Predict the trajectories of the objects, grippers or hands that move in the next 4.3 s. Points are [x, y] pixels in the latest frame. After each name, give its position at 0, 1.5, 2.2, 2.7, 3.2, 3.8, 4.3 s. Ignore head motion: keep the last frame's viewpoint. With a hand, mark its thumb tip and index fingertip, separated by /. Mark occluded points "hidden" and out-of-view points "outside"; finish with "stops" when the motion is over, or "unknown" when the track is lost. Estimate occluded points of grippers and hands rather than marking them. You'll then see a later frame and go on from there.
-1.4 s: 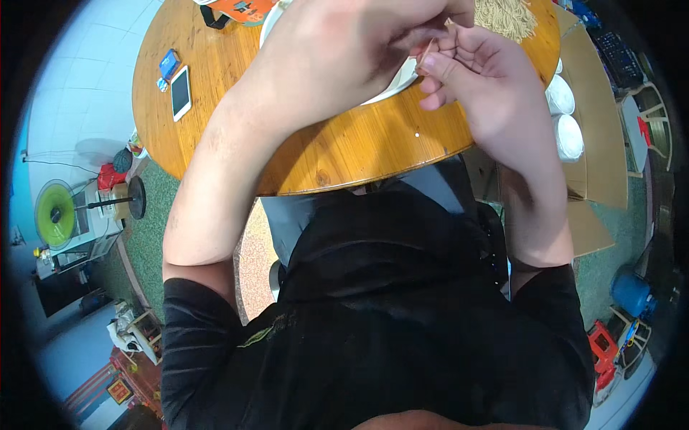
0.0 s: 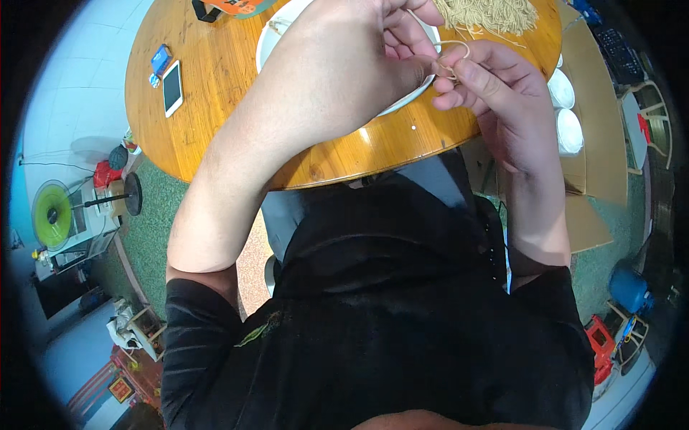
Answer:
orange paper bucket with white inside: [350, 52] [349, 65] [359, 77] [356, 70] [352, 51] [363, 47] [400, 39]
piece of tan twine: [450, 59] [446, 63] [443, 71] [445, 70] [441, 66] [428, 66] [395, 56]
left hand: [428, 70]/[431, 32] [429, 76]/[441, 49] [424, 68]/[431, 29] [424, 64]/[433, 31] [388, 77]/[411, 64] [386, 137]/[373, 104] [363, 123]/[310, 112]
right hand: [465, 63]/[443, 54] [436, 79]/[453, 88] [450, 83]/[484, 72] [448, 74]/[487, 48] [481, 70]/[513, 46] [464, 76]/[495, 56] [501, 90]/[445, 46]

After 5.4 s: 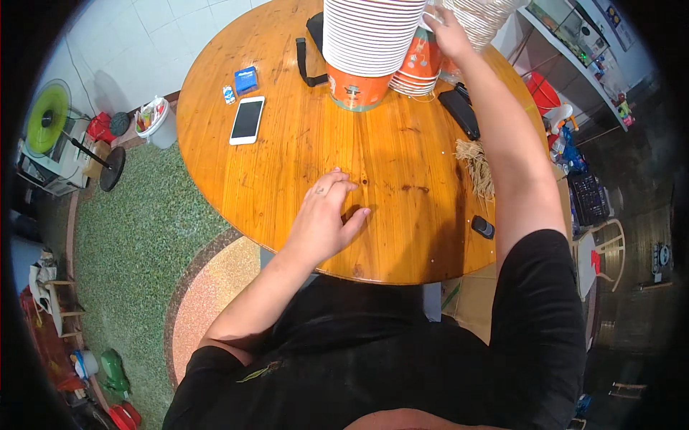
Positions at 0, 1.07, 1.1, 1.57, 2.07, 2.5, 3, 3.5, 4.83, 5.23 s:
orange paper bucket with white inside: hidden hidden hidden outside [362, 51] [355, 193] [359, 177] [354, 175] [359, 187] [359, 187]
left hand: [362, 209]/[352, 186] [357, 213]/[346, 193] [357, 213]/[346, 194] [356, 212]/[344, 197] [352, 215]/[341, 198] [375, 261]/[353, 218] [353, 229]/[360, 220] [353, 224]/[353, 211] [376, 255]/[380, 251] [374, 259]/[377, 254]
right hand: [427, 17]/[432, 3] outside outside outside unknown

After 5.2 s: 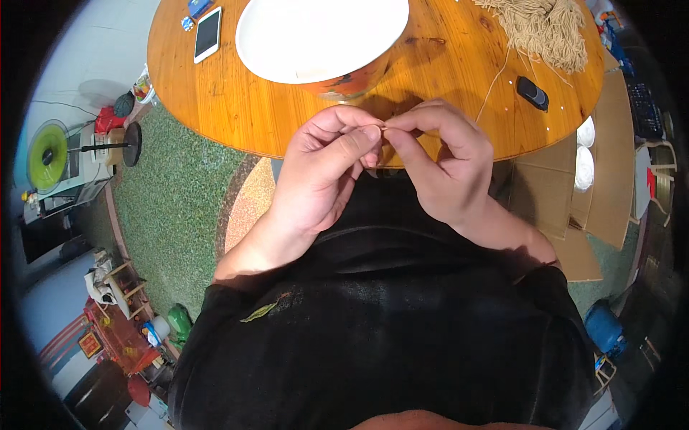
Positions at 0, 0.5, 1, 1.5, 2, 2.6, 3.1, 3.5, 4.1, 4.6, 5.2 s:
orange paper bucket with white inside: [323, 35] [324, 28] [331, 30] [335, 28] [339, 35] [329, 27] [333, 26] [338, 35] [342, 40] [355, 37] [346, 41]
piece of tan twine: [479, 112] [485, 117] [485, 117] [482, 94] [475, 88] [462, 80] [469, 86] [415, 87] [380, 61] [412, 65] [384, 72]
left hand: [369, 131]/[373, 123] [352, 87]/[350, 56] [369, 92]/[369, 65] [363, 99]/[370, 59] [353, 66]/[366, 62] [353, 49]/[356, 49] [364, 56]/[369, 54] [354, 66]/[367, 59] [359, 69]/[358, 46] [375, 77]/[362, 52] [362, 79]/[363, 50]
right hand: [389, 132]/[395, 125] [382, 88]/[393, 84] [385, 86]/[394, 85] [386, 85]/[395, 83] [384, 86]/[392, 84] [375, 96]/[385, 91] [374, 99]/[377, 92] [413, 92]/[412, 86] [417, 41]/[401, 32] [459, 36]/[466, 30] [384, 92]/[389, 72]

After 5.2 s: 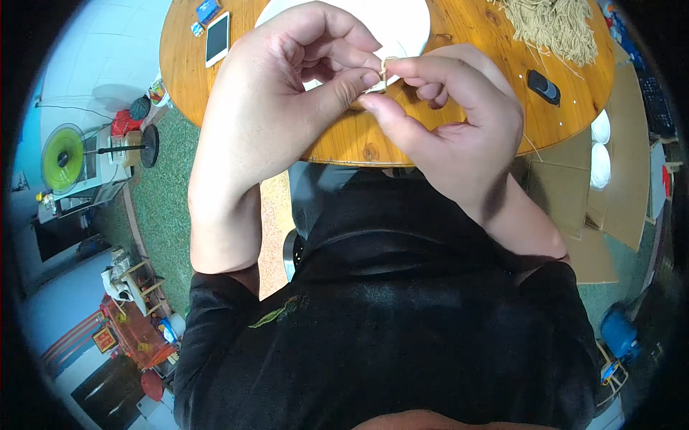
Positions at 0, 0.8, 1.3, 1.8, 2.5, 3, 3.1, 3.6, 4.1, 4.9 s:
orange paper bucket with white inside: [347, 41] [337, 44] [335, 42] [336, 39] [343, 40] [306, 66] [308, 69] [333, 61] [329, 66] [331, 47]
piece of tan twine: [385, 70] [394, 75] [396, 75] [395, 73] [401, 70] [384, 93] [388, 90] [411, 57] [415, 74] [400, 76]
left hand: [364, 78]/[363, 49] [370, 90]/[372, 66] [380, 82]/[383, 65] [375, 78]/[378, 71] [331, 102]/[341, 88] [356, 131]/[358, 110] [372, 112]/[365, 78] [384, 58]/[379, 27] [397, 40]/[398, 18] [386, 48]/[390, 17]
right hand: [387, 90]/[389, 70] [407, 77]/[397, 76] [413, 76]/[395, 72] [397, 89]/[400, 66] [429, 59]/[425, 48] [399, 45]/[396, 37] [385, 56]/[375, 43] [387, 34]/[374, 22] [425, 88]/[431, 55] [395, 92]/[411, 75]

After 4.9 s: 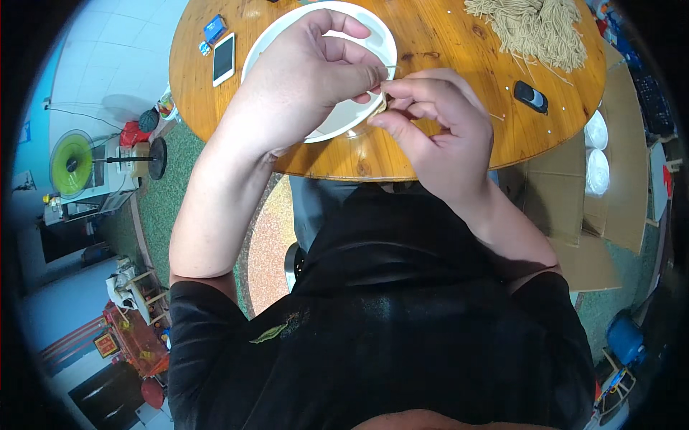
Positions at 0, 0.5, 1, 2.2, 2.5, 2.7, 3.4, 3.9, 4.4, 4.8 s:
orange paper bucket with white inside: [321, 73] [320, 73] [321, 75] [323, 77] [324, 76] [323, 76] [329, 72] [323, 76] [324, 80] [333, 66]
piece of tan twine: [383, 97] [383, 84] [382, 87] [379, 86] [380, 87] [382, 84] [388, 57] [388, 62] [393, 67] [396, 59]
left hand: [370, 71]/[373, 42] [369, 68]/[371, 38] [372, 66]/[374, 44] [370, 74]/[373, 52] [370, 75]/[368, 64] [374, 77]/[373, 65] [377, 68]/[359, 47] [390, 81]/[353, 51] [379, 68]/[349, 42] [380, 66]/[356, 45]
right hand: [379, 111]/[392, 95] [375, 121]/[379, 90] [375, 113]/[376, 108] [385, 122]/[384, 103] [379, 123]/[379, 108] [386, 122]/[388, 115] [403, 92]/[401, 84] [405, 78]/[400, 64] [404, 75]/[394, 66] [408, 65]/[395, 60]

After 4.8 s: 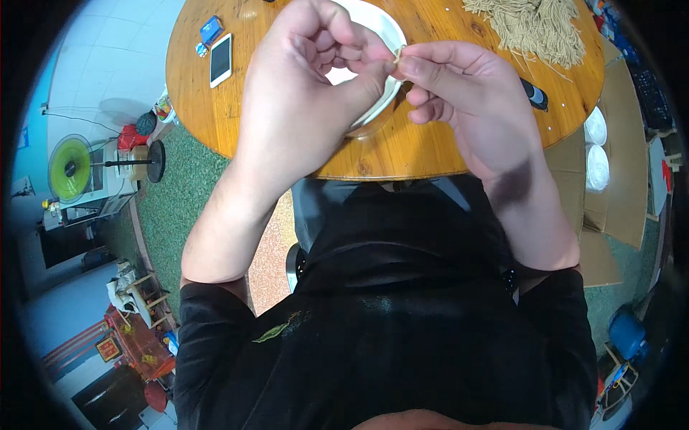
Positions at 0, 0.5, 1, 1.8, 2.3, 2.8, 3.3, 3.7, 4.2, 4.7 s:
orange paper bucket with white inside: [334, 64] [335, 66] [332, 71] [332, 67] [330, 65] [331, 65] [317, 67] [319, 69] [319, 67] [316, 75]
piece of tan twine: [397, 57] [405, 62] [408, 64] [406, 61] [408, 61] [404, 65] [392, 65] stops
left hand: [381, 64]/[357, 43] [394, 72]/[382, 56] [407, 88]/[382, 68] [408, 83]/[415, 45] [398, 67]/[410, 25] [396, 68]/[391, 22] [402, 64]/[401, 18] [398, 65]/[395, 23] [397, 78]/[385, 47] [402, 76]/[404, 44]
right hand: [410, 63]/[396, 58] [419, 71]/[400, 62] [416, 68]/[406, 58] [413, 69]/[410, 60] [420, 57]/[412, 51] [425, 50]/[405, 43] [416, 54]/[401, 44] [417, 62]/[412, 44] [401, 71]/[404, 51] [391, 90]/[402, 84]

